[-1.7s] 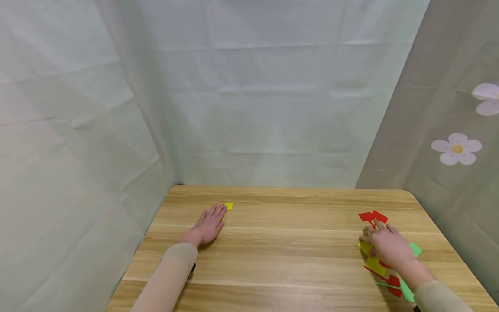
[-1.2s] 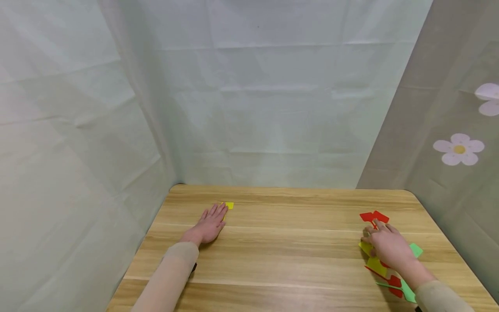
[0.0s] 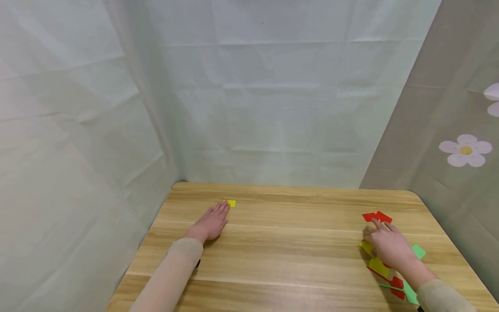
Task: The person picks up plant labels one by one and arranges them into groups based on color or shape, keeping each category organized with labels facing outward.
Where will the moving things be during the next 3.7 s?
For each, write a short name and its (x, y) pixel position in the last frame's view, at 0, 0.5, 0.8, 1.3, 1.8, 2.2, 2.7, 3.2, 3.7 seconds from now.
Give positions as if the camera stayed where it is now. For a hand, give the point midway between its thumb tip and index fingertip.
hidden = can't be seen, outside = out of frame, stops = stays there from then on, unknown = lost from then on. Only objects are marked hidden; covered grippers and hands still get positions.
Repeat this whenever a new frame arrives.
yellow T-shaped plant label: (367, 247) (365, 247) (366, 248) (363, 251) (340, 227) (311, 217) (286, 213) (263, 211) (249, 204)
right hand: (364, 248) (361, 248) (359, 248) (356, 248) (337, 228) (309, 218) (283, 217) (261, 213) (246, 207)

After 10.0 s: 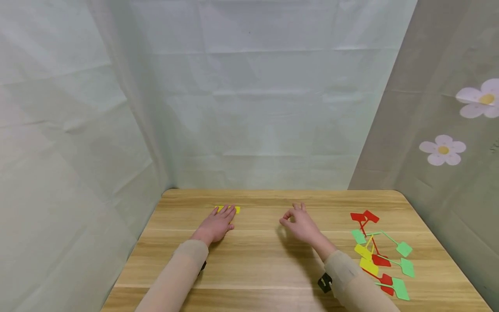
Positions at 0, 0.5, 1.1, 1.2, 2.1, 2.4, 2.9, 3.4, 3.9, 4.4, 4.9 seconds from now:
yellow T-shaped plant label: (370, 267) (370, 267) (370, 267) (370, 267) (370, 267) (370, 267) (370, 267) (365, 264) (370, 264) (334, 234) (286, 208)
right hand: (274, 222) (287, 227) (343, 242) (350, 247) (360, 263) (361, 260) (361, 261) (359, 260) (367, 259) (335, 235) (285, 210)

